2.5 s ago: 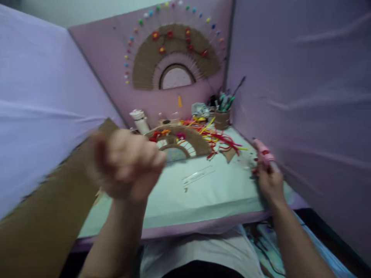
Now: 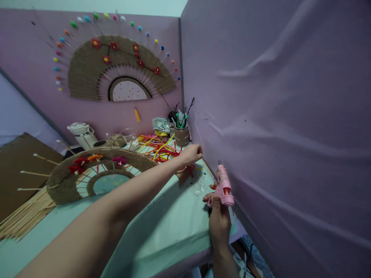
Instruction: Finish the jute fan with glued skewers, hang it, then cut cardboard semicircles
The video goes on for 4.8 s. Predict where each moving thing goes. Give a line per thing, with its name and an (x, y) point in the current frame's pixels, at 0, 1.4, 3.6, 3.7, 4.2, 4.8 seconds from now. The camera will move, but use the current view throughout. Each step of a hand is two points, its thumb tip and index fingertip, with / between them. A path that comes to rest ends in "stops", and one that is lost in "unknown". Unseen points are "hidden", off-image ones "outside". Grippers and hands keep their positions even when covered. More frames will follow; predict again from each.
pink hot glue gun: (224, 187) (166, 203) (159, 214) (162, 214) (163, 212) (159, 211)
left hand: (200, 155)/(202, 155) (125, 186)/(127, 186) outside (68, 172)/(61, 178) (132, 187)/(134, 187) (135, 185)/(136, 186)
right hand: (215, 195)/(206, 201) (165, 214)/(155, 209) (151, 225)/(152, 220) (156, 223)/(153, 220) (161, 224)/(152, 218) (154, 225)/(150, 216)

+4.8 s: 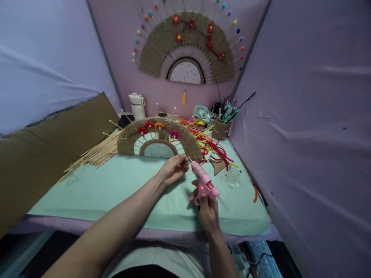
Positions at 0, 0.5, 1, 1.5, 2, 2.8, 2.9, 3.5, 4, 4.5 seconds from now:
pink hot glue gun: (205, 183) (202, 182) (202, 183) (202, 183) (203, 183) (201, 183) (201, 182) (209, 184) (247, 189) (248, 190)
left hand: (186, 156)/(185, 157) (186, 156)/(185, 159) (185, 157)/(185, 159) (185, 157)/(184, 160) (184, 157)/(184, 160) (185, 157)/(183, 160) (185, 157)/(183, 160) (186, 157)/(184, 160) (215, 121)/(215, 120) (202, 129)/(205, 128)
right hand: (203, 191)/(193, 185) (202, 192)/(191, 187) (200, 193)/(191, 186) (200, 192)/(191, 187) (201, 193)/(191, 188) (199, 191)/(190, 187) (199, 192)/(190, 187) (210, 194)/(196, 187) (249, 196)/(231, 187) (247, 198)/(230, 192)

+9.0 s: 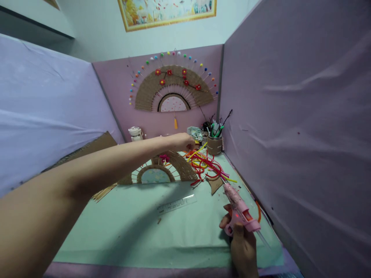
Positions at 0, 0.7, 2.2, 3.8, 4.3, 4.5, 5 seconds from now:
pink hot glue gun: (239, 209) (239, 209) (239, 209) hidden hidden hidden (277, 226)
left hand: (188, 150)/(190, 151) (187, 150)/(190, 151) (187, 151)/(191, 151) (223, 153)/(224, 153) (225, 159)/(228, 160) (226, 158)/(226, 158) (227, 165)/(230, 165)

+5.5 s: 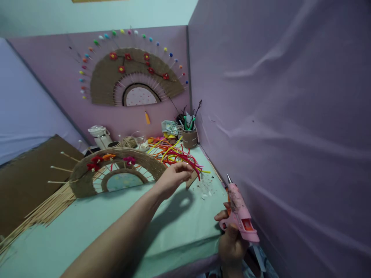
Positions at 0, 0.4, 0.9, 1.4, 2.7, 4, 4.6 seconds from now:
pink hot glue gun: (240, 212) (216, 203) (203, 204) (196, 208) (194, 209) stops
left hand: (193, 175)/(192, 171) (172, 190)/(175, 187) (166, 182)/(165, 185) (168, 184)/(166, 181) (165, 185)/(167, 185) stops
right hand: (235, 221)/(224, 210) (211, 214)/(202, 210) (200, 214)/(191, 212) (194, 220)/(189, 221) (193, 220)/(189, 210) (192, 220)/(187, 211) (191, 221)/(186, 219)

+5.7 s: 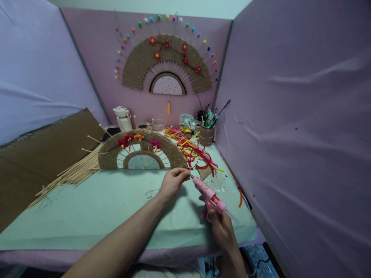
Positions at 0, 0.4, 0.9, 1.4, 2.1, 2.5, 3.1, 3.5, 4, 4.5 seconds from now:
right hand: (209, 207)/(202, 201) (209, 207)/(201, 205) (209, 207)/(202, 202) (210, 207)/(201, 204) (210, 206)/(201, 202) (210, 207)/(201, 207) (210, 207)/(201, 204) (210, 206)/(201, 204) (210, 206)/(201, 209) (211, 207)/(201, 208)

